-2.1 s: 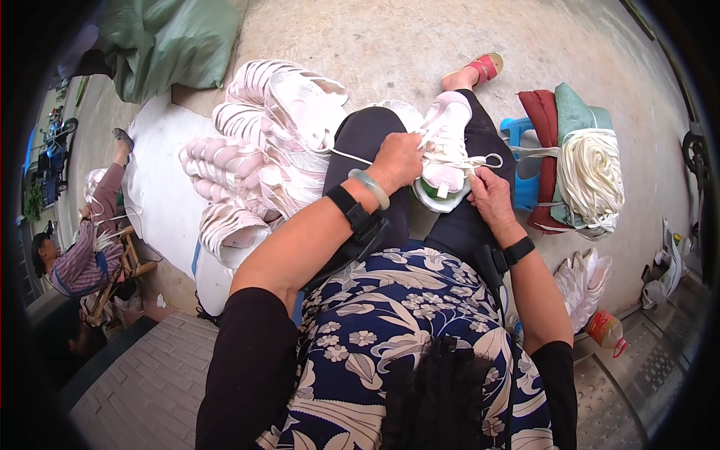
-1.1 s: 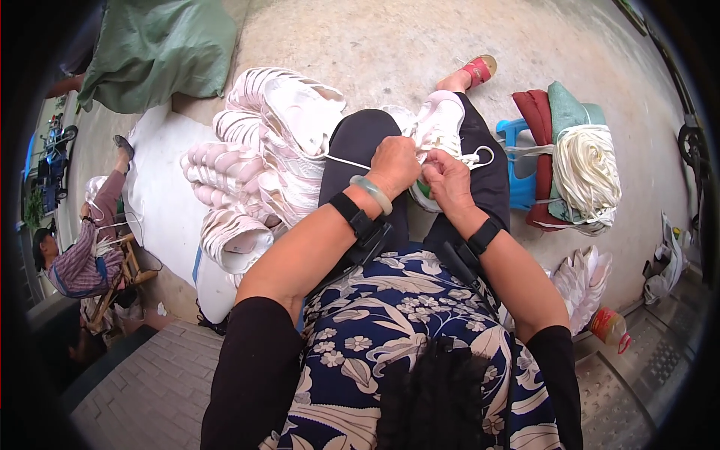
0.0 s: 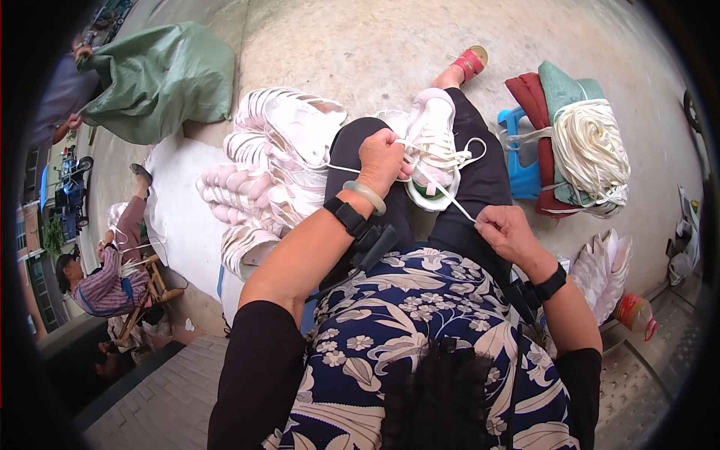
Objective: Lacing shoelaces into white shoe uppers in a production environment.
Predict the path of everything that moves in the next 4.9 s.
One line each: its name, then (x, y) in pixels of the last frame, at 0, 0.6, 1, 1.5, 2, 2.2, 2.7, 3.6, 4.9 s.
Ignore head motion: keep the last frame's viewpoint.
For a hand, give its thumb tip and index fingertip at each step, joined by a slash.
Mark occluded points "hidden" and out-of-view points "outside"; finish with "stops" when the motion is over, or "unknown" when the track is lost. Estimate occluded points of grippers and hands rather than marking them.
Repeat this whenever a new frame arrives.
white shoelace: (436, 169) (448, 155) (452, 155) (450, 154) (440, 163) (439, 162) (440, 159) (433, 155) (438, 146)
white and pink shoe upper: (302, 127) (302, 127) (302, 127) (302, 127) (302, 127) (302, 127) (302, 127) (310, 128) (408, 106)
left hand: (402, 141)/(404, 144) (441, 171)/(441, 169) (442, 169)/(439, 169) (438, 171)/(433, 171) (371, 202)/(366, 203) (372, 203)/(368, 209) (370, 200)/(366, 207) (302, 137)/(295, 132) (409, 134)/(396, 144)
right hand: (480, 226)/(484, 226) (455, 180)/(457, 188) (455, 182)/(453, 187) (454, 182)/(451, 189) (459, 175)/(457, 177) (460, 164)/(457, 164) (476, 161)/(470, 163) (464, 174)/(461, 174) (383, 211)/(377, 180)

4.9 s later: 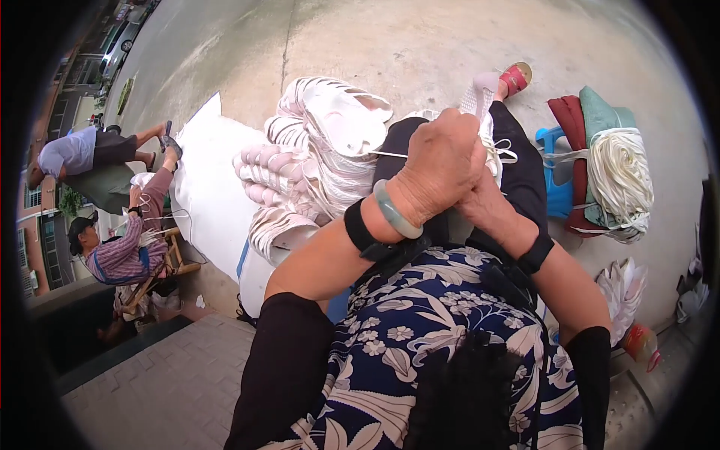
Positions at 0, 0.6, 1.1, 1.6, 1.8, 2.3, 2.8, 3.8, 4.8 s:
white and pink shoe upper: (475, 110) (489, 172) (482, 161) stops
white shoelace: hidden hidden hidden hidden hidden hidden (580, 157) (528, 193) (525, 186)
left hand: (476, 135)/(463, 143) (441, 178)/(431, 177) (465, 162)/(450, 166) (463, 177)/(450, 173) (462, 180)/(446, 178) (455, 171)/(453, 169) (450, 178)/(447, 178) (477, 200)/(477, 197) (466, 186)/(463, 185)
right hand: (439, 205)/(435, 175) (509, 207)/(492, 189) (513, 183)/(513, 177) (484, 193)/(500, 195) (482, 192)/(495, 195) (607, 182)/(608, 181) (587, 159)/(587, 158) (536, 195)/(539, 193) (539, 183)/(541, 190)

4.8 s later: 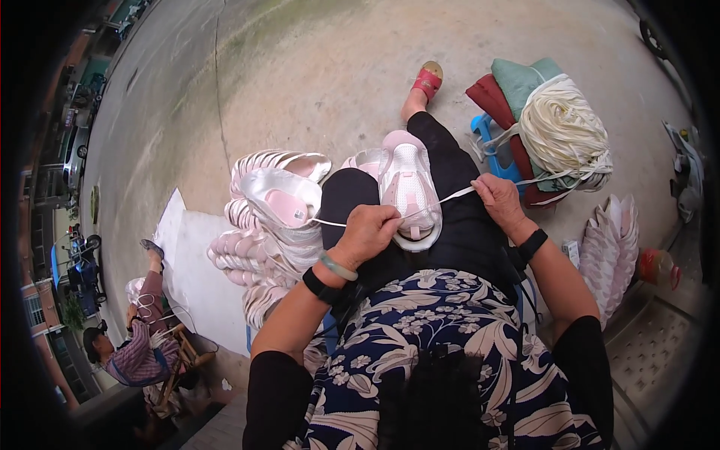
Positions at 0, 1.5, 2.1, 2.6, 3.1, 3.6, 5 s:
white shoelace: (459, 193) (476, 179) (475, 176) (474, 174) (471, 176) (469, 175) (407, 177)
left hand: (399, 220)/(397, 220) (406, 178)/(401, 173) (405, 177)/(400, 172) (407, 179)/(402, 173) (402, 184)/(395, 177) (402, 181)/(399, 172) (365, 196)/(363, 171)
right hand: (474, 182)/(480, 187) (426, 177)/(427, 176) (422, 175)/(427, 175) (421, 176)/(424, 174) (421, 176)/(423, 173) (420, 175)/(422, 171) (438, 177)/(432, 170)

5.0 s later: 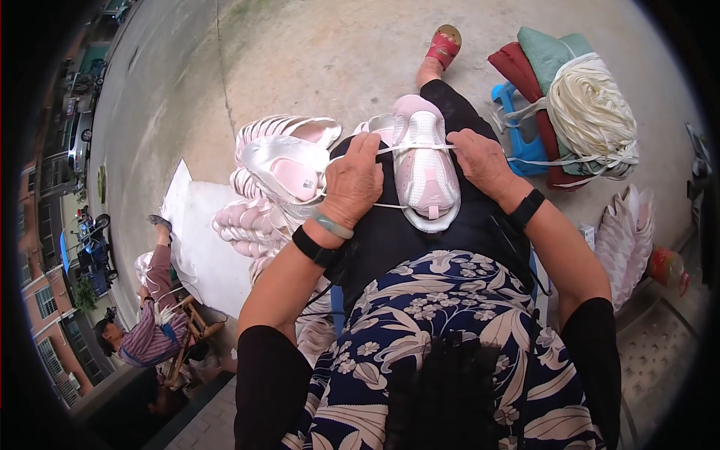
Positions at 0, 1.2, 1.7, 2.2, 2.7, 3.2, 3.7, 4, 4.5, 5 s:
left hand: (377, 166)/(376, 138) (107, 135)/(107, 129) (67, 159)/(70, 152) (111, 146)/(113, 168) (392, 157)/(391, 171) (402, 156)/(401, 164) (404, 159)/(403, 166) (401, 137)/(397, 143) (398, 137)/(392, 143) (407, 141)/(397, 140)

